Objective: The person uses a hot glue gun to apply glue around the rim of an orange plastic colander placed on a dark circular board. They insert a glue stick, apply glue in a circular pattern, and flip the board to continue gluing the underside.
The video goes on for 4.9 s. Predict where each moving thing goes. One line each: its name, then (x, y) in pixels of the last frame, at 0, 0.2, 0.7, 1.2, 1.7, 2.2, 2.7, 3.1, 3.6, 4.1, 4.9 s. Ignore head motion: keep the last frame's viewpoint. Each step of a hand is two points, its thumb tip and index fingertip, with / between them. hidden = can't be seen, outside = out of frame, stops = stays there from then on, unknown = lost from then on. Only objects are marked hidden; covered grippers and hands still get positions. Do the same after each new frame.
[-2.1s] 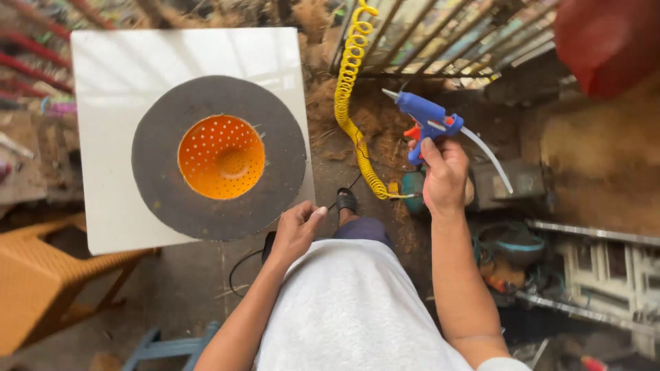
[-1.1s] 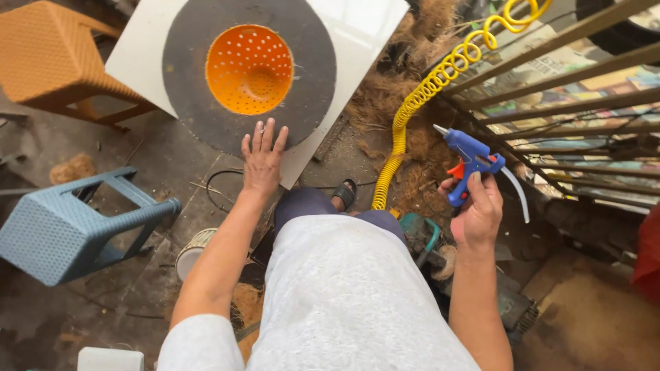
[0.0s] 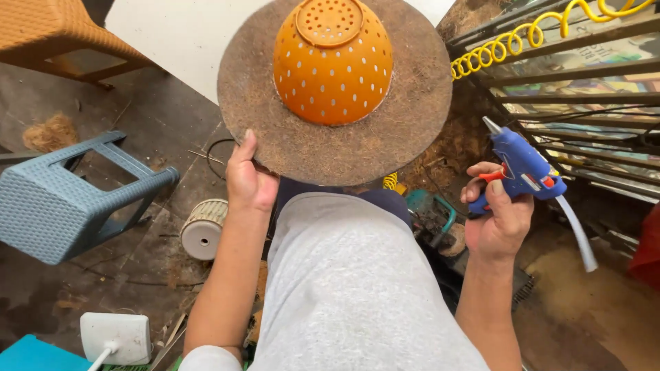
blue hot glue gun with glue stick: (523, 165) (492, 166) (457, 171) (451, 169) (438, 157) (409, 135) (359, 138) (341, 135) (298, 104) (286, 69) (285, 65)
dark round board with orange colander: (334, 80) (344, 87) (338, 109) (332, 116) (315, 87) (323, 52) stops
left hand: (251, 132)/(251, 121) (279, 148)/(269, 131) (318, 191)/(302, 159) (307, 208)/(298, 185) (276, 148)/(266, 142) (330, 154)/(328, 151) (349, 141)/(341, 157) (233, 111)/(238, 100) (228, 7)/outside (259, 13)/outside (255, 10)/outside
right hand: (495, 180)/(491, 168) (471, 180)/(468, 168) (441, 183)/(438, 179) (438, 180)/(434, 174) (427, 170)/(425, 165) (392, 147)/(392, 145) (352, 166)/(353, 169) (322, 145)/(329, 149) (284, 111)/(294, 117) (273, 77)/(291, 76) (272, 72)/(291, 73)

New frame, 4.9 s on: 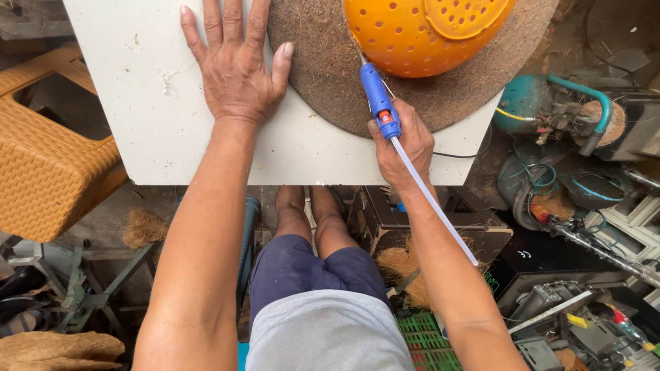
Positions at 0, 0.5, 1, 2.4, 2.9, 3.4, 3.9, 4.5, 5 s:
blue hot glue gun with glue stick: (379, 100) (379, 97) (429, 125) (449, 174) (419, 181) (445, 195) (418, 155) (411, 131) (390, 109)
left hand: (291, 41)/outside (292, 41)/outside (295, 44)/outside (560, 285)/(559, 280) (508, 289)/(504, 270) (506, 314)/(517, 298) (383, 206)/(380, 194) (291, 112)/(262, 90) (312, 90)/(274, 61)
right hand: (371, 124)/(391, 104) (372, 122)/(392, 111) (417, 155)/(433, 136) (439, 194)/(463, 170) (414, 207)/(433, 189) (434, 217)/(461, 195) (415, 182)/(417, 168) (404, 155)/(411, 151) (390, 131)/(401, 127)

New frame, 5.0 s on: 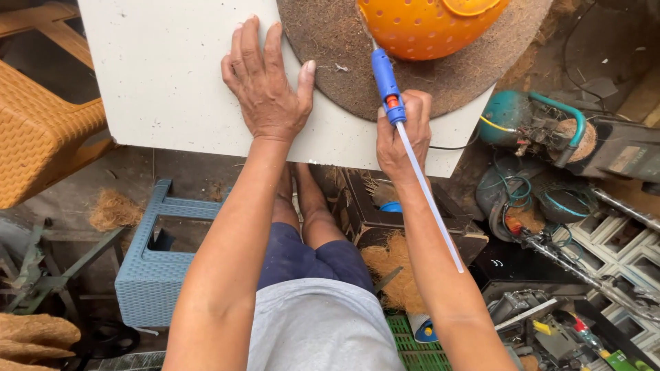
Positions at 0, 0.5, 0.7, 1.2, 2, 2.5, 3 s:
blue hot glue gun with glue stick: (388, 85) (437, 114) (446, 113) (467, 140) (475, 171) (471, 146) (461, 151)
left hand: (312, 62)/(277, 26) (316, 62)/(280, 26) (315, 62)/(278, 31) (441, 238)/(453, 229) (422, 255)/(416, 250) (418, 236)/(427, 246) (409, 227)/(424, 234)
right hand: (386, 107)/(397, 104) (418, 153)/(411, 129) (424, 153)/(421, 127) (434, 151)/(475, 143) (444, 183)/(476, 192) (449, 174)/(474, 176) (448, 182)/(467, 182)

